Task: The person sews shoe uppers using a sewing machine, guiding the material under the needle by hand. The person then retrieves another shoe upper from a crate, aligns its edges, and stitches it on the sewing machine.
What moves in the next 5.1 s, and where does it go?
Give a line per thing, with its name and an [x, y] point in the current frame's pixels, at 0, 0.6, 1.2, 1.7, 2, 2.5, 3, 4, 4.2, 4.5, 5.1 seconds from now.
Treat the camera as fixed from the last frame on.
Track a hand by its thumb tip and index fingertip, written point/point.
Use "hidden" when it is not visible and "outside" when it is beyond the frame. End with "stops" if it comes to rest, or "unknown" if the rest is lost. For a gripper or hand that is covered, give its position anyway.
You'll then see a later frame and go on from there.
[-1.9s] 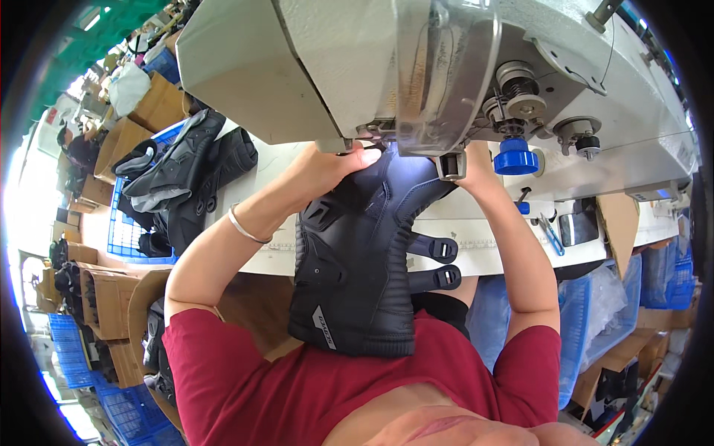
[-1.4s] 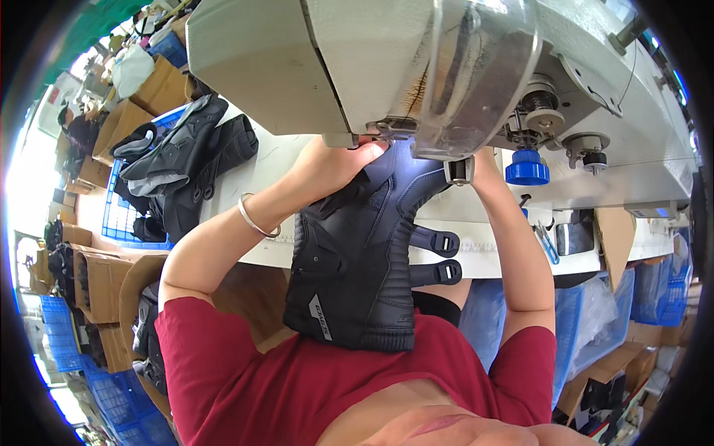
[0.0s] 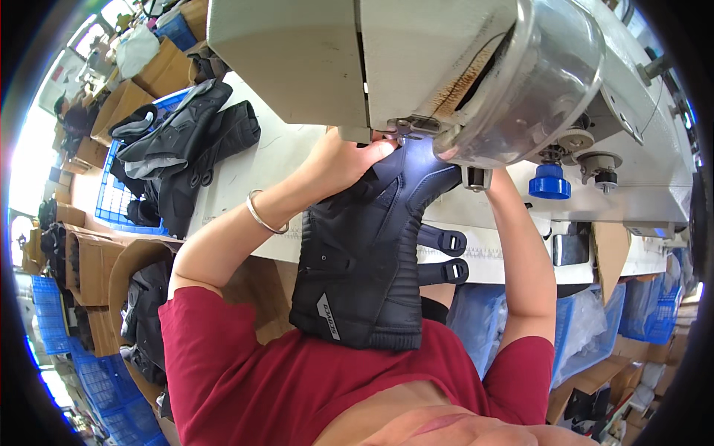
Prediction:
black boot upper with buckle straps: [366, 243] [377, 239] [386, 241] [389, 241] [387, 244] [390, 244] [382, 236] [378, 234] [375, 233] stops
left hand: [388, 147]/[391, 136] [398, 143]/[397, 130] [375, 150]/[395, 161] [375, 154]/[399, 163] [383, 162]/[408, 164] [390, 163]/[409, 155] [387, 169]/[408, 133] [389, 165]/[406, 139] [389, 162]/[404, 135] [389, 161]/[408, 126] [382, 138]/[402, 116]
right hand: [446, 154]/[446, 147] [459, 150]/[460, 148] [417, 329]/[435, 282] [422, 316]/[435, 280] [419, 315]/[432, 281] [426, 314]/[437, 280] [405, 308]/[414, 287] [404, 310]/[414, 288] [394, 310]/[408, 287] [387, 313]/[404, 285] [395, 294]/[408, 269]

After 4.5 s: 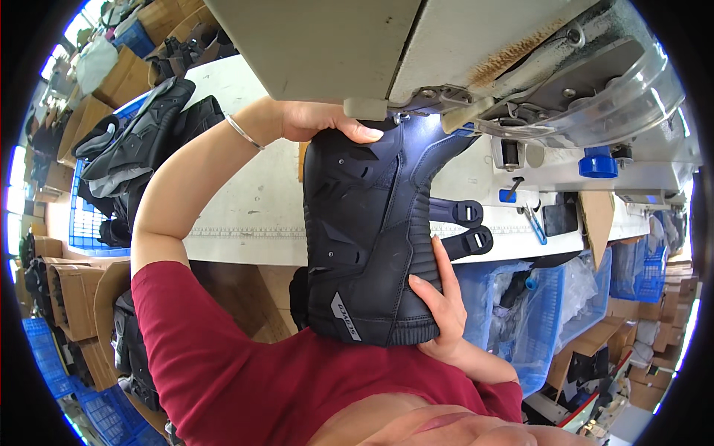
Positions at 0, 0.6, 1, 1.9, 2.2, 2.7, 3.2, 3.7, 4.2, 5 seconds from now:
black boot upper with buckle straps: [370, 223] [370, 219] [378, 214] [423, 211] [422, 207] [425, 198] [426, 186] [426, 178] [426, 173] [432, 161]
left hand: [378, 142]/[392, 105] [369, 118]/[387, 93] [368, 113]/[382, 88] [378, 120]/[387, 111] [374, 119]/[383, 107] [371, 110]/[381, 104] [363, 86]/[377, 93] [362, 74]/[378, 81] [354, 76]/[374, 84] [352, 100]/[370, 94]
right hand: [394, 307]/[410, 275] [403, 287]/[414, 258] [420, 270]/[430, 240] [480, 233]/[486, 204] [482, 224]/[486, 197] [488, 213]/[491, 186] [494, 196]/[495, 169] [503, 220]/[521, 187] [424, 265]/[430, 256] [493, 226]/[494, 204]

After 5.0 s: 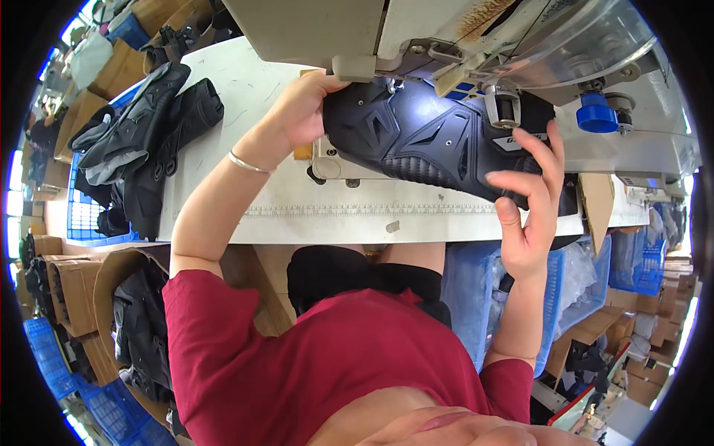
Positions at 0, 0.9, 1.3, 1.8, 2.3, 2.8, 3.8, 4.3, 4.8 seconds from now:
black boot upper with buckle straps: [430, 134] [425, 124] [415, 124] [419, 130] [422, 125] [420, 129] [427, 127] [380, 114] [347, 117]
left hand: [349, 76]/[367, 71] [347, 89]/[361, 89] [347, 84]/[362, 85] [373, 103]/[371, 89] [368, 102]/[366, 87] [372, 103]/[367, 87] [347, 97]/[351, 95] [348, 74]/[346, 83] [355, 210]/[382, 175]
right hand: [492, 198]/[494, 177] [521, 122]/[527, 106] [520, 105]/[527, 99] [670, 210]/[674, 206] [658, 179]/[661, 172] [660, 185]/[664, 180] [661, 195]/[661, 189] [489, 98]/[485, 79] [440, 154]/[413, 146]

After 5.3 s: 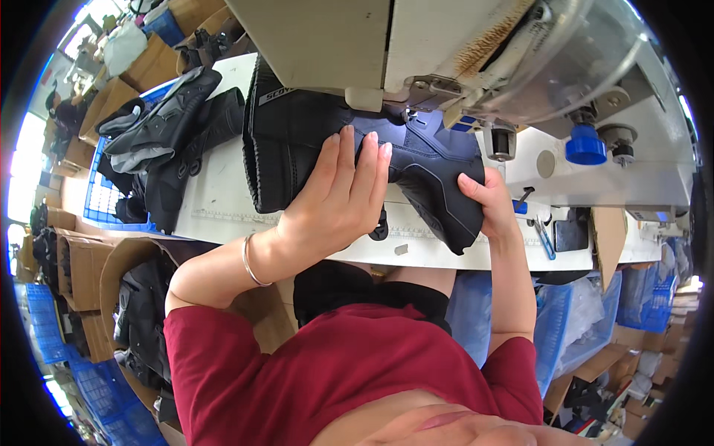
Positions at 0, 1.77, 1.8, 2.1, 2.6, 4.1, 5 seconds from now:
black boot upper with buckle straps: [368, 145] [393, 153] [393, 152] [401, 145] [395, 149] [396, 134] [396, 126]
left hand: [362, 176]/[377, 148] [337, 107]/[361, 98] [336, 108]/[360, 98] [374, 226]/[392, 193] [371, 213]/[390, 202] [340, 161]/[370, 151] [354, 135]/[366, 119]
right hand: [458, 175]/[447, 176] [413, 194]/[407, 191] [415, 198]/[409, 192] [478, 183]/[476, 169] [468, 161]/[449, 131] [461, 158]/[462, 139] [459, 138]/[463, 129]

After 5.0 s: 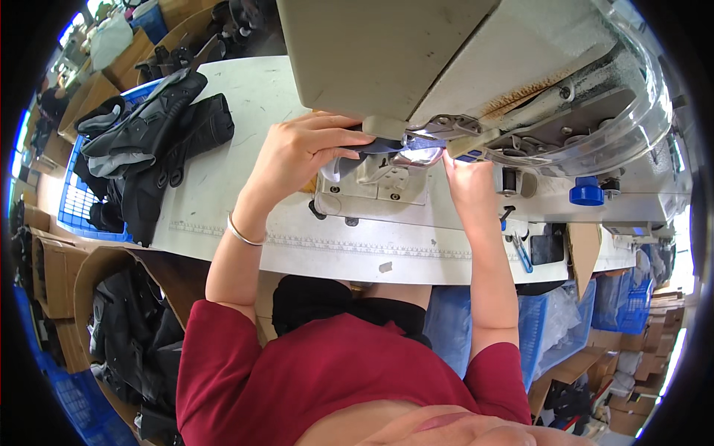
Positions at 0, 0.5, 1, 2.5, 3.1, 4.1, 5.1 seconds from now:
black boot upper with buckle straps: [385, 145] [355, 95] [244, 142] [318, 179] [329, 169] [338, 139] [185, 223]
left hand: [346, 154]/[359, 138] [327, 161]/[351, 139] [304, 283]/[298, 246] [268, 219]/[307, 185] [264, 202]/[315, 140] [294, 138]/[317, 98] [99, 175]/[83, 135]
right hand: [444, 158]/[449, 149] [398, 207]/[397, 182] [329, 175]/[319, 158] [390, 246]/[383, 242] [402, 209]/[389, 210] [418, 201]/[392, 194] [286, 301]/[286, 282]

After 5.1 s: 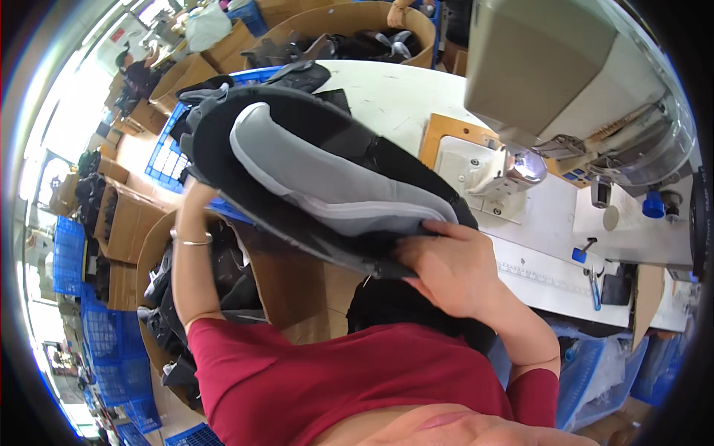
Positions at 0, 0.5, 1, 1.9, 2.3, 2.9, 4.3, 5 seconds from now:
black boot upper with buckle straps: [329, 184] [390, 257] [437, 195] [438, 196] [449, 176] [468, 144] [388, 161] [361, 156]
left hand: [242, 125]/[230, 86] [450, 145]/[411, 186] [403, 238]/[435, 220] [404, 235]/[435, 220] [400, 205]/[438, 185] [419, 138]/[450, 110] [347, 203]/[364, 207] [333, 205]/[344, 199]
right hand: [398, 276]/[405, 259] [432, 257]/[444, 250] [512, 197]/[503, 187] [487, 251]/[484, 239] [498, 223]/[493, 220] [501, 244]/[498, 237] [550, 184]/[539, 171] [548, 178]/[538, 163]

